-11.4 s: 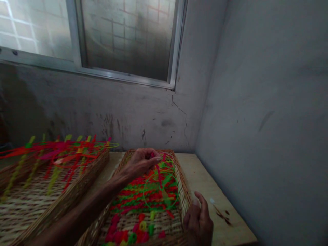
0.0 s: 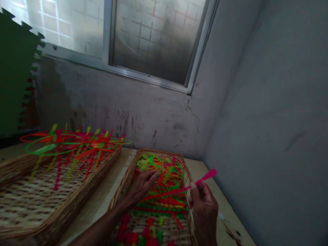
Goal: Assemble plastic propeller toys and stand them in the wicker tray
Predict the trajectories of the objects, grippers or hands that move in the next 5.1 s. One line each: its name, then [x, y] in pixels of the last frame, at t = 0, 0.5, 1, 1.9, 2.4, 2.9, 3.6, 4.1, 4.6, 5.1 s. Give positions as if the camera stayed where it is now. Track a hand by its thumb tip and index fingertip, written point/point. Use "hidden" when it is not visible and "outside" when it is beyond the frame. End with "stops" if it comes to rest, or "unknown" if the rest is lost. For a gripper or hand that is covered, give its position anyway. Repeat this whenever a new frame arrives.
pink twisted plastic stick: [184, 189] [201, 205] [196, 227] [192, 217] [191, 218] [191, 219] [198, 219] [195, 214] [225, 216] [259, 217]
left hand: [159, 174]/[161, 179] [168, 196]/[166, 204] [170, 200]/[170, 206] [155, 192]/[155, 195] unknown
right hand: [193, 185]/[191, 189] [209, 206]/[208, 207] [185, 219]/[177, 212] [189, 212]/[186, 216] [191, 217]/[183, 210] [191, 217]/[183, 211] [196, 202]/[192, 206] [186, 196]/[185, 203] unknown

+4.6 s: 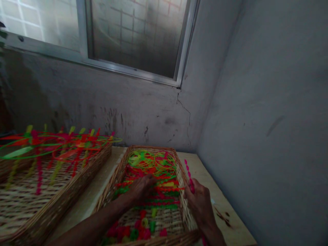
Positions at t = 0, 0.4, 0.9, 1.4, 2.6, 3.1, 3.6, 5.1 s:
pink twisted plastic stick: [211, 200] [240, 197] [198, 195] [196, 204] [193, 204] [184, 201] stops
orange twisted plastic stick: hidden [199, 204] [166, 181] [159, 184] hidden hidden hidden hidden
left hand: [154, 189]/[154, 189] [150, 193]/[154, 190] [151, 169]/[150, 173] [153, 201]/[155, 199] unknown

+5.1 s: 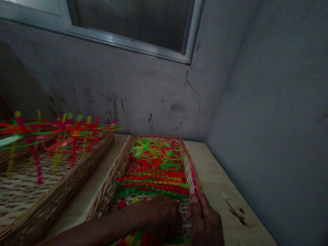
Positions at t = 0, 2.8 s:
left hand: [165, 231]/[165, 234] [158, 222]/[160, 226]

